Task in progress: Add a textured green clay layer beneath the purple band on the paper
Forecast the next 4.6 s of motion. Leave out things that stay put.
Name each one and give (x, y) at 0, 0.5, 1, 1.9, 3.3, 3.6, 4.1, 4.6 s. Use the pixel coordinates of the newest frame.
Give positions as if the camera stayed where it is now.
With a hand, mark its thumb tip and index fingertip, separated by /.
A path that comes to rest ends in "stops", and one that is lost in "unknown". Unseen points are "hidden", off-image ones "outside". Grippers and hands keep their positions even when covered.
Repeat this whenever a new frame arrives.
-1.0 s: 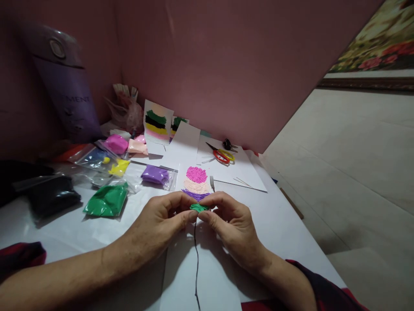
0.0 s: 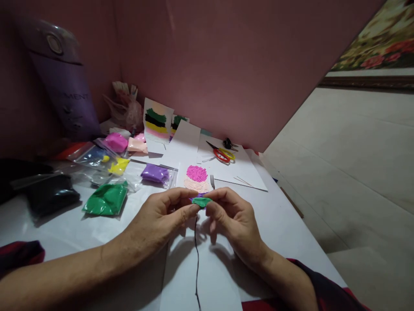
small piece of green clay: (201, 202) (200, 207) (200, 197) (199, 207) (197, 210) stops
left hand: (203, 205)/(205, 202) (201, 209)/(198, 218) (193, 195)/(190, 205) (200, 208)/(200, 215) (199, 211)/(194, 220) stops
right hand: (205, 203)/(205, 203) (201, 210)/(200, 210) (212, 195)/(214, 198) (202, 212)/(200, 212) (199, 214)/(196, 216) (199, 215)/(196, 217) (198, 217)/(195, 218) (201, 213)/(197, 214)

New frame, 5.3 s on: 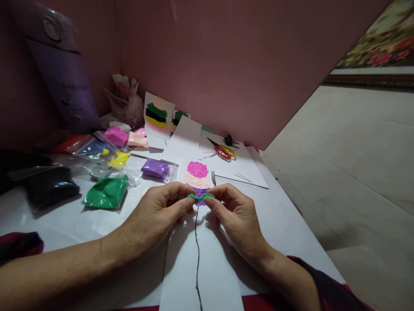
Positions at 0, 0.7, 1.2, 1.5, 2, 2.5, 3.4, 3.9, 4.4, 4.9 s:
small piece of green clay: (200, 198) (198, 204) (198, 203) (197, 207) (199, 198) (198, 205) (197, 206) (196, 208) stops
left hand: (199, 198)/(199, 199) (200, 205)/(203, 208) (200, 205)/(203, 208) (197, 210)/(196, 215) (203, 202)/(203, 199) (204, 209)/(201, 212) (201, 210)/(201, 212) (203, 211)/(200, 214) (202, 215)/(199, 215) (201, 216)/(198, 217)
right hand: (205, 198)/(207, 199) (201, 209)/(200, 205) (204, 206)/(200, 204) (204, 211)/(201, 210) (205, 199)/(205, 200) (200, 209)/(200, 209) (202, 206)/(199, 209) (202, 208)/(199, 212) stops

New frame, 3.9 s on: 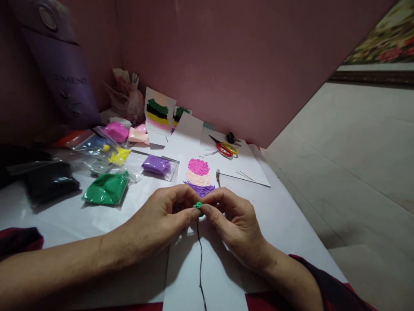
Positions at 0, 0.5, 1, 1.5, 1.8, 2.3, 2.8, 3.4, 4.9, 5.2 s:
left hand: (205, 209)/(202, 212) (204, 213)/(201, 213) (203, 214)/(200, 215) (200, 215)/(199, 217) stops

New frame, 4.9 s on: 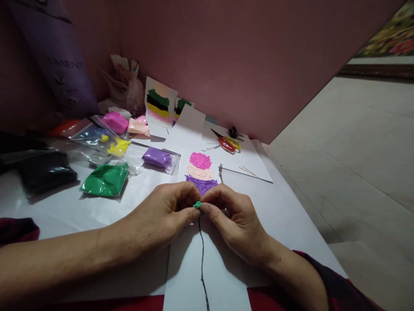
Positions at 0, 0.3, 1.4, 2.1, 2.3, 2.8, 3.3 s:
small piece of green clay: (197, 205) (197, 205) (197, 206) (197, 205) (199, 201) (198, 195) (201, 190)
left hand: (201, 210)/(198, 212) (201, 210)/(199, 213) (201, 210)/(200, 213) (202, 209)/(199, 212) (204, 206)/(202, 209) (201, 194)/(198, 197) (201, 189)/(201, 192)
right hand: (203, 205)/(200, 209) (204, 205)/(201, 208) (203, 206)/(202, 210) (203, 205)/(201, 209) (206, 201)/(204, 206) (207, 198)/(203, 198) (205, 198)/(204, 190)

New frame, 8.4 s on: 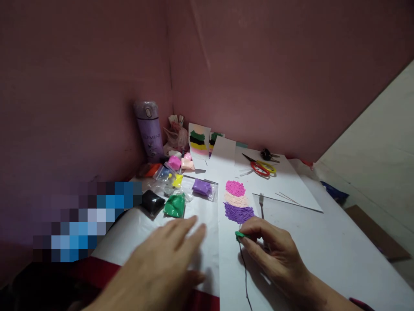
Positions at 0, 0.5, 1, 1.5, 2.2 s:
small piece of green clay: (239, 234) (250, 212) stops
left hand: (186, 255)/(201, 225) (260, 212)/(262, 219) (244, 209)/(250, 213) (254, 215)/(261, 210) (236, 222)/(249, 212)
right hand: (244, 236)/(243, 240) (257, 222)/(253, 217) (249, 216)/(250, 212) (250, 214)/(249, 210) (249, 219)/(250, 215)

